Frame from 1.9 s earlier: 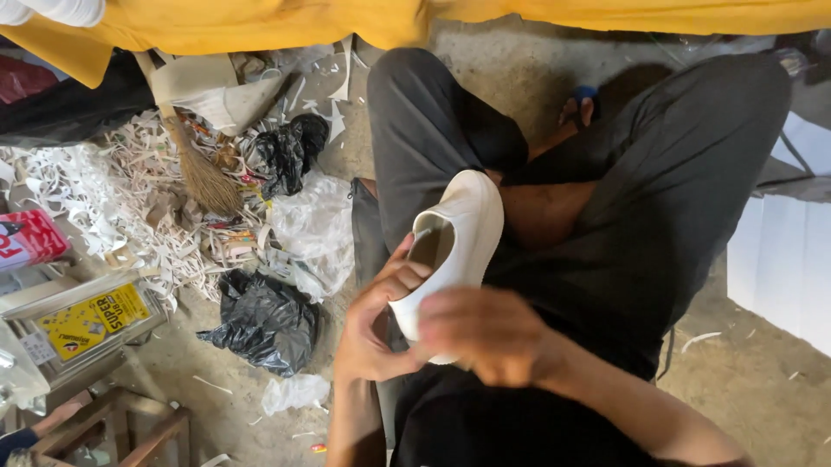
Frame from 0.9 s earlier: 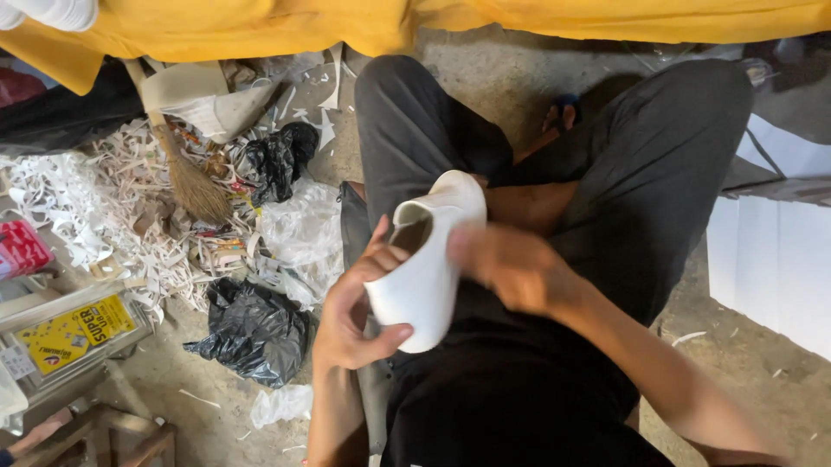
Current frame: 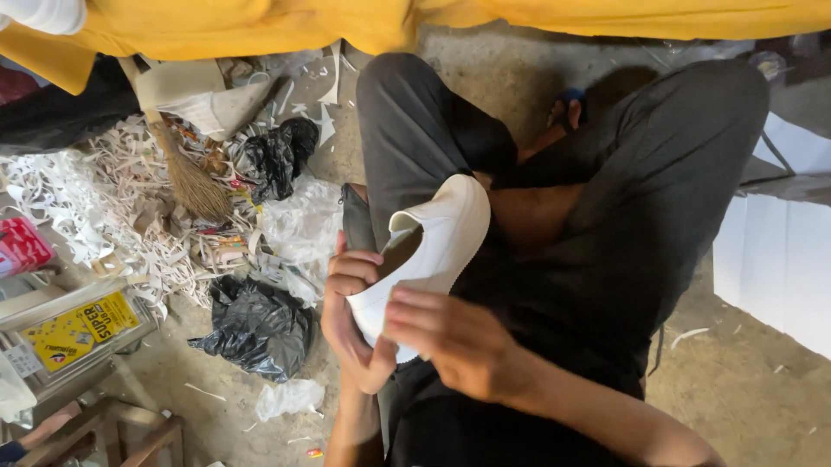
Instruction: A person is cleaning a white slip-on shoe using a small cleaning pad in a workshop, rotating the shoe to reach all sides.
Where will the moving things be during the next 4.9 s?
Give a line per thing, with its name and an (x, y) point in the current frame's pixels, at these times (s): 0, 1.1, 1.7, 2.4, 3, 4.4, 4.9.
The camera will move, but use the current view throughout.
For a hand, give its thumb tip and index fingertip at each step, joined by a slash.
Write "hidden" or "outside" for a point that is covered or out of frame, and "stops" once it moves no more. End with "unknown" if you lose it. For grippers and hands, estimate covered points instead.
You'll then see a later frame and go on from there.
white slip-on shoe: (425, 263) (425, 273) (440, 270) (440, 273) (434, 277) (422, 286) (425, 281)
beige cleaning pad: hidden (463, 213) (422, 319) (456, 319) (453, 317) (468, 300) (468, 292)
left hand: (387, 326)/(371, 298) (397, 339)/(382, 306) (393, 358)/(411, 296) (406, 321)/(433, 282) (385, 320)/(425, 279) (394, 293)/(417, 285) (407, 274)/(422, 265)
right hand: (437, 328)/(400, 307) (480, 260)/(444, 239) (447, 347)/(421, 332) (461, 332)/(447, 317) (458, 331)/(444, 313) (477, 311)/(467, 290) (472, 306)/(468, 281)

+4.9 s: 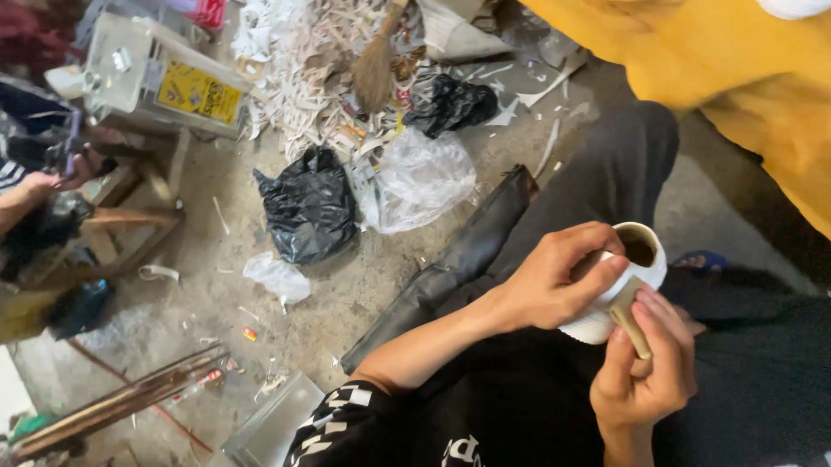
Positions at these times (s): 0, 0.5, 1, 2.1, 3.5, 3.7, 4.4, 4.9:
white slip-on shoe: (618, 278) (607, 279) (602, 277) (595, 272) (572, 268) (598, 269) (649, 278) (663, 283)
beige cleaning pad: (630, 315) (629, 309) (627, 308) (614, 304) (604, 279) (577, 288) (623, 303) (581, 313)
left hand: (620, 260)/(618, 266) (616, 259)/(612, 264) (612, 258)/(610, 265) (607, 254)/(604, 256) (548, 243)/(557, 245) (538, 244)/(553, 258) (609, 264)/(596, 276) (617, 276)/(604, 286)
right hand: (627, 327)/(635, 307) (623, 318)/(636, 299) (621, 316)/(635, 296) (558, 327)/(624, 290) (604, 296)/(609, 271) (573, 302)/(583, 272) (626, 311)/(637, 285) (604, 332)/(594, 306)

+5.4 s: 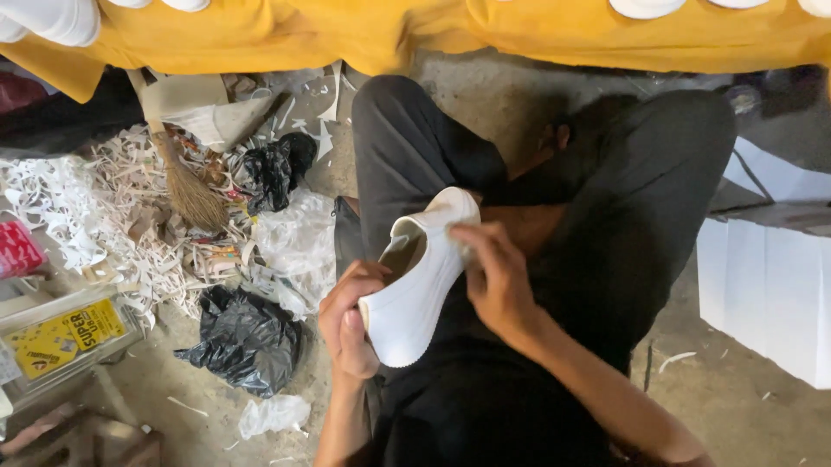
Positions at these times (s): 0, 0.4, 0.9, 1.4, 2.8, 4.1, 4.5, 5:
white slip-on shoe: (418, 278) (437, 274) (462, 270) (470, 270) (436, 262) (427, 291) (430, 300) (436, 311)
beige cleaning pad: (462, 241) (473, 234) (464, 328) (477, 323) (453, 290) (518, 219) (534, 234) (488, 248)
left hand: (342, 314)/(390, 292) (371, 313)/(410, 289) (416, 331)/(460, 274) (452, 346)/(477, 291) (365, 315)/(415, 289) (453, 334)/(426, 306) (450, 309)/(463, 285) (441, 280)/(422, 258)
right hand: (459, 250)/(443, 241) (476, 250)/(462, 230) (472, 339)/(457, 325) (491, 317)/(466, 308) (463, 274)/(437, 268) (519, 219)/(519, 197) (538, 224)/(527, 224) (491, 253)/(493, 228)

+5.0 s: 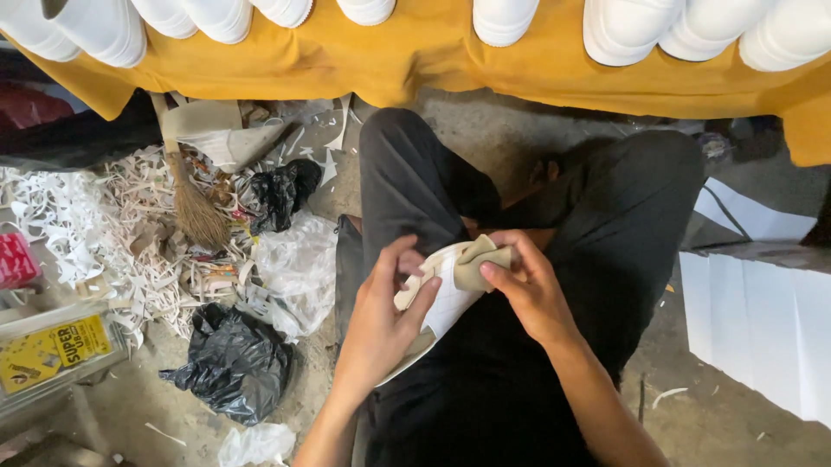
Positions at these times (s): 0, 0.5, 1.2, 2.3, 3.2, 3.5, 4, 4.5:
beige cleaning pad: (480, 263) (473, 276) (492, 286) (484, 268) (491, 294) (493, 300) (490, 299) (569, 235)
left hand: (436, 287)/(419, 266) (459, 298)/(447, 258) (473, 304)/(448, 258) (447, 286)/(448, 279) (440, 295)/(448, 279) (446, 299)/(454, 289) (472, 288)/(460, 245) (403, 345)/(413, 318)
right hand: (483, 267)/(485, 245) (508, 260)/(517, 253) (527, 276)/(536, 265) (512, 291)/(514, 272) (537, 295)/(528, 287) (545, 287)/(529, 260) (492, 294)/(473, 259) (574, 242)/(583, 228)

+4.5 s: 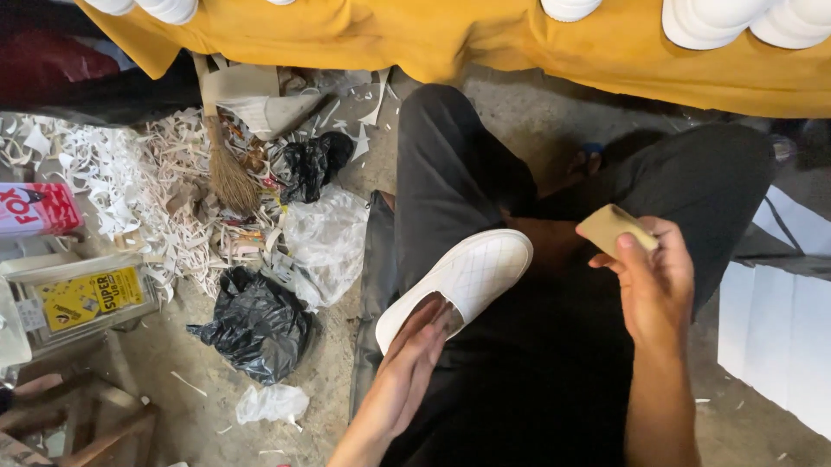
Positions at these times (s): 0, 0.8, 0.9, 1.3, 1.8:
beige cleaning pad: (615, 231) (492, 274) (477, 279) (474, 301) (571, 251)
left hand: (432, 327)/(442, 301) (450, 250)/(485, 272) (451, 251)/(484, 274) (439, 257)/(477, 277) (447, 283)/(478, 251)
right hand: (620, 239)/(631, 224) (504, 270)/(488, 259) (487, 288)/(472, 279) (486, 303)/(467, 299) (565, 259)/(558, 241)

